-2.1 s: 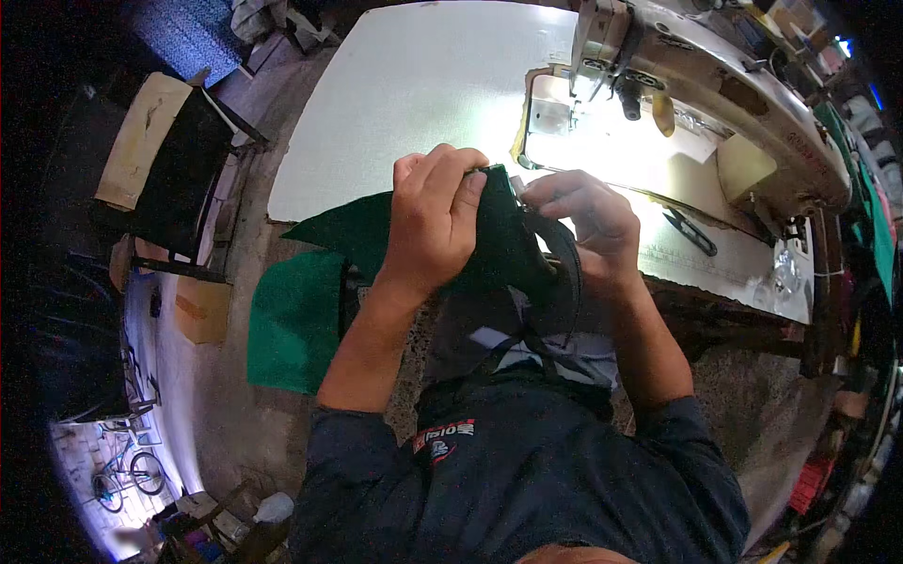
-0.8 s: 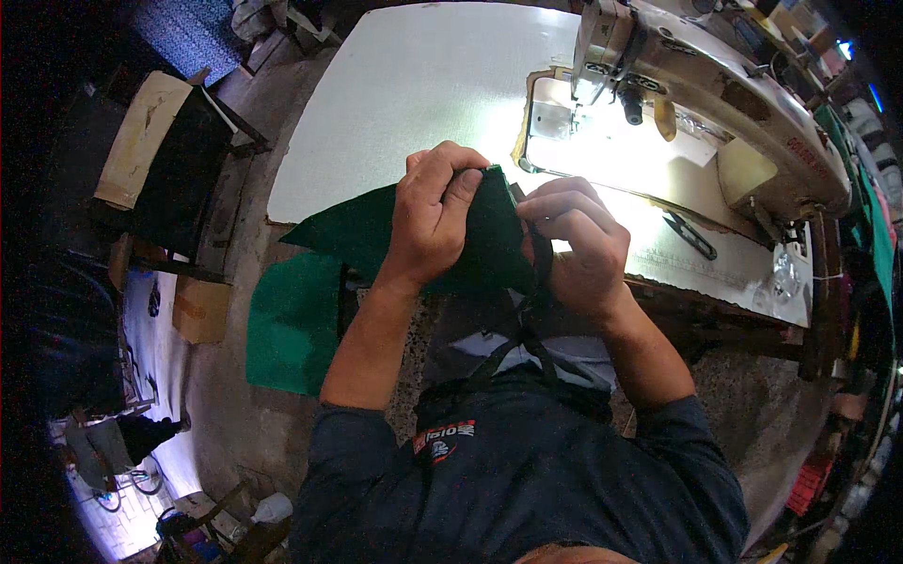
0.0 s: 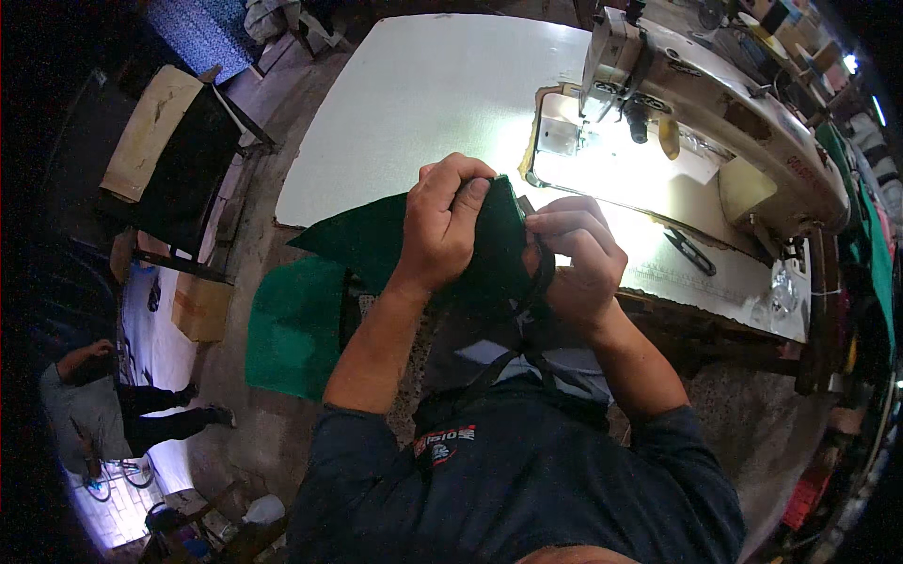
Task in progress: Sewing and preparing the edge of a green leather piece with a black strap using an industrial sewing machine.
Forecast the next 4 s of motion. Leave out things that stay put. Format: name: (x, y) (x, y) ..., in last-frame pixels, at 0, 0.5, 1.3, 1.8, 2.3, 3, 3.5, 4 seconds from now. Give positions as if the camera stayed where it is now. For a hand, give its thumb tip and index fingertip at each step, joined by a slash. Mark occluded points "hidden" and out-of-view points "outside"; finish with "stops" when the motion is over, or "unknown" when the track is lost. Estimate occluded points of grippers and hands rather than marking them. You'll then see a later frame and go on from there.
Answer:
green panel with black zipper strap: (459, 247) (460, 248) (419, 260) (453, 261) (425, 254) (448, 252) (444, 246) (427, 248)
left hand: (481, 181)/(486, 180) (487, 179)/(493, 178) (493, 167)/(486, 166) (512, 172)/(511, 172) (429, 166)/(437, 163) (455, 137)/(432, 139) (448, 125)/(434, 121) (415, 99)/(404, 114)
right hand: (532, 237)/(547, 237) (545, 235)/(554, 229) (540, 201)/(548, 195) (573, 183)/(553, 187) (483, 191)/(467, 177) (440, 200)/(439, 154) (441, 195)/(422, 141) (438, 200)/(432, 190)

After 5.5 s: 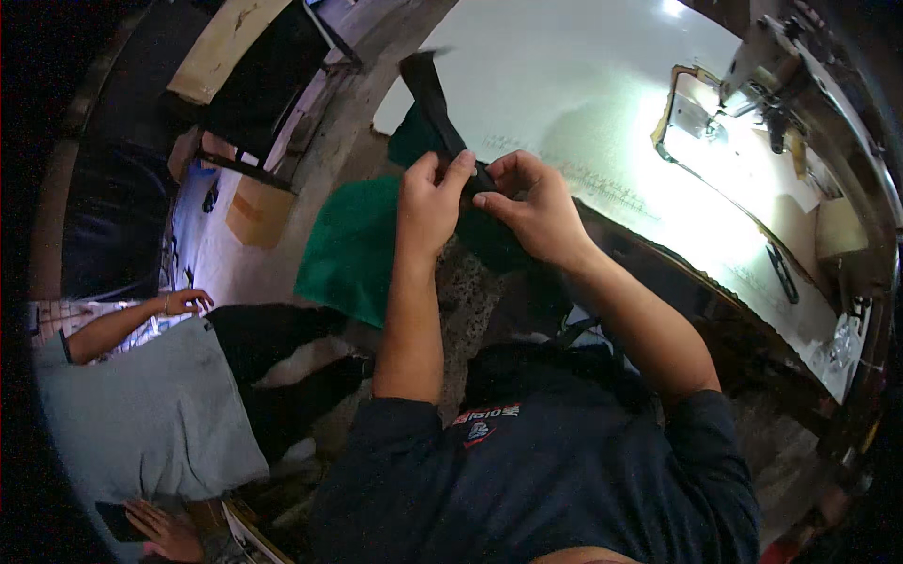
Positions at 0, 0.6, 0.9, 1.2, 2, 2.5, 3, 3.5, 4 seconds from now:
green panel with black zipper strap: (477, 209) (431, 211) (426, 207) (440, 205) (435, 212) (418, 202) (429, 203) (215, 249) hidden
left hand: (471, 154)/(455, 179) (411, 164)/(404, 194) (413, 163)/(399, 192) (427, 169)/(423, 186) (417, 150)/(431, 169) (401, 141)/(397, 169) (408, 137)/(405, 168) (130, 167)/(141, 159) (409, 236)/(392, 236)
right hand: (478, 199)/(493, 178) (427, 188)/(437, 186) (426, 174)/(440, 167) (438, 181)/(446, 177) (447, 191)/(436, 168) (451, 235)/(446, 223) (442, 203)/(435, 191) (585, 281)/(582, 272) (617, 314)/(610, 304)

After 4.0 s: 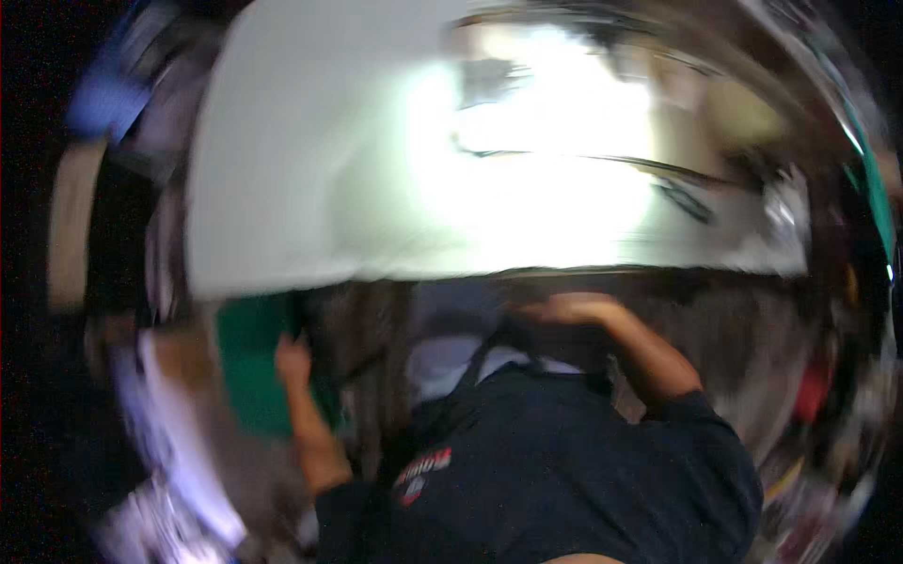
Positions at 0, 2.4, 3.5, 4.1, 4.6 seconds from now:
green panel with black zipper strap: (265, 364) hidden (273, 239) (312, 219) (284, 238)

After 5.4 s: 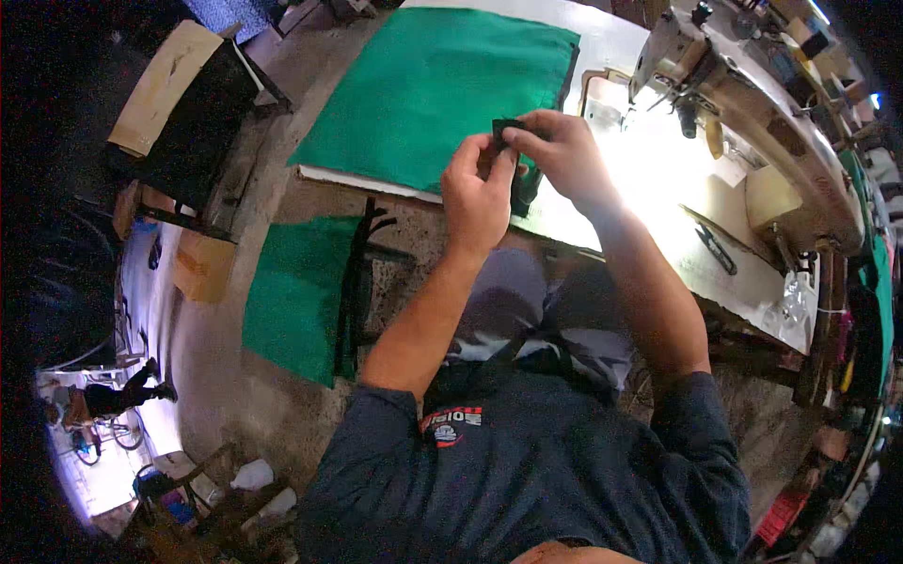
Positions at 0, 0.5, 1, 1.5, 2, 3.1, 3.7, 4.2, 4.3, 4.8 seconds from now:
green panel with black zipper strap: (440, 102) (440, 97) (441, 100) (429, 102) (438, 101) (417, 106) (444, 96) (478, 95) (480, 90) (482, 85)
black thread snips: (715, 248) (715, 248) (715, 248) (708, 225) (559, 191) (675, 254) (729, 267) stops
left hand: (506, 141)/(511, 148) (499, 150)/(510, 150) (505, 151)/(512, 153) (521, 163)/(526, 159) (527, 172)/(529, 170) (542, 180)/(540, 178) (522, 158)/(522, 150) (481, 152)/(486, 146) (478, 151)/(485, 146) (473, 148)/(480, 143)
right hand: (507, 131)/(512, 133) (507, 141)/(509, 148) (693, 218)/(701, 196) (705, 234)/(704, 214) (562, 182)/(543, 184) (669, 241)/(665, 224) (761, 266)/(768, 250) (811, 320)/(815, 318) (806, 328)/(808, 325) (782, 323)/(784, 315)

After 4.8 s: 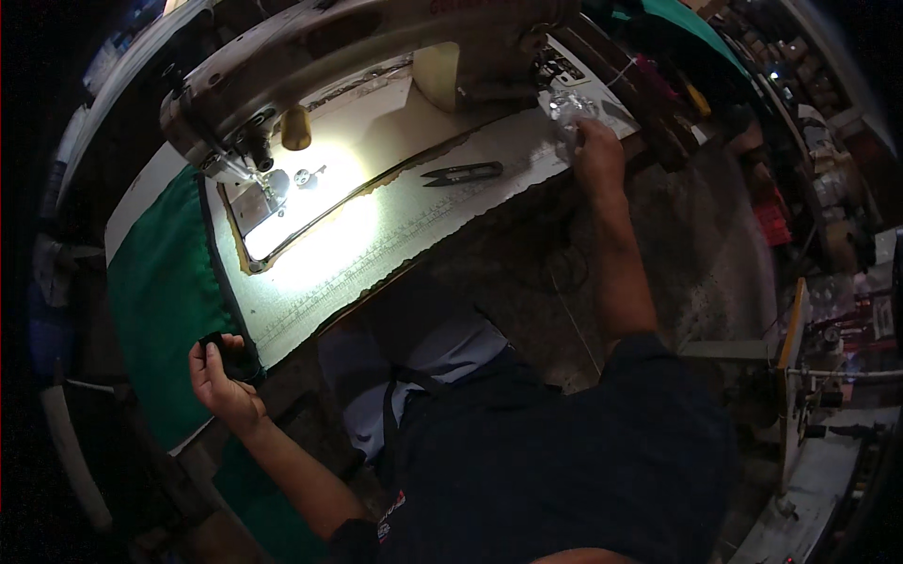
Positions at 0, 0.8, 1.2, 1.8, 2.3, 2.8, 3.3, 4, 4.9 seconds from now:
green panel with black zipper strap: (167, 303) (156, 357) (157, 358) (156, 358) (156, 360) outside (166, 418) (196, 425) (195, 421)
left hand: (207, 347)/(208, 336) (220, 348)/(219, 341) (226, 349)/(224, 346) (242, 353)/(197, 338) (242, 390)/(227, 379) unknown
right hand: (580, 140)/(575, 132) (623, 107)/(615, 95) (307, 280)/(302, 280) (227, 289)/(231, 285) (300, 392)/(290, 379) (275, 332)/(256, 320) (340, 346)/(328, 334) (266, 227)/(251, 229) (231, 236)/(234, 230)

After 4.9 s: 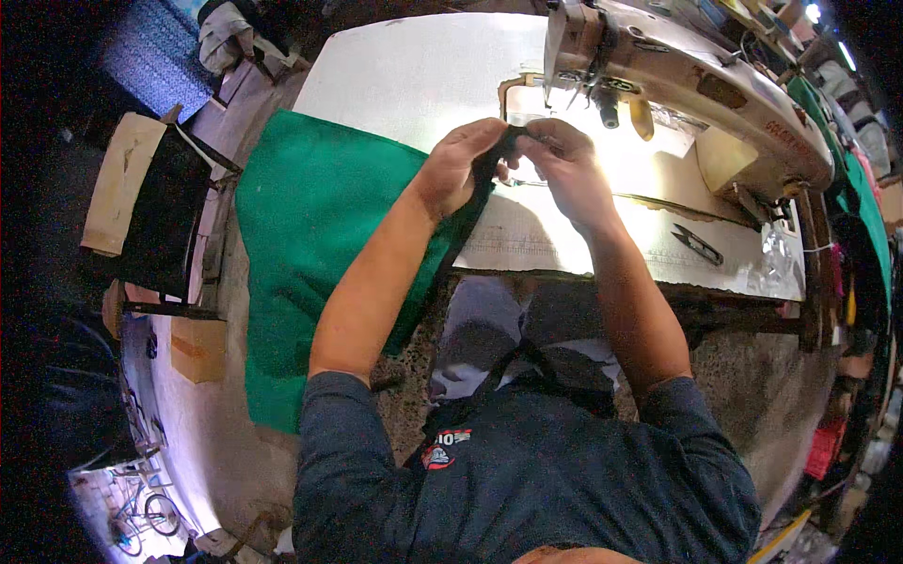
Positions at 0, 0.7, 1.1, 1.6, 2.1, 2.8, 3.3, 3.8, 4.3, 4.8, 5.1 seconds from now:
left hand: (506, 137)/(516, 133) (473, 128)/(475, 126) (475, 125)/(476, 124) (471, 139)/(465, 126) (474, 143)/(472, 131) (486, 149)/(490, 143) (486, 148)/(489, 142) (486, 149)/(490, 142) (489, 150)/(491, 143) (495, 150)/(495, 141) (497, 153)/(496, 141)
right hand: (523, 139)/(522, 135) (484, 129)/(486, 122) (485, 127)/(490, 124) (489, 130)/(492, 128) (518, 135)/(502, 106) (511, 148)/(500, 132) (507, 145)/(504, 112) (503, 145)/(501, 135) stops

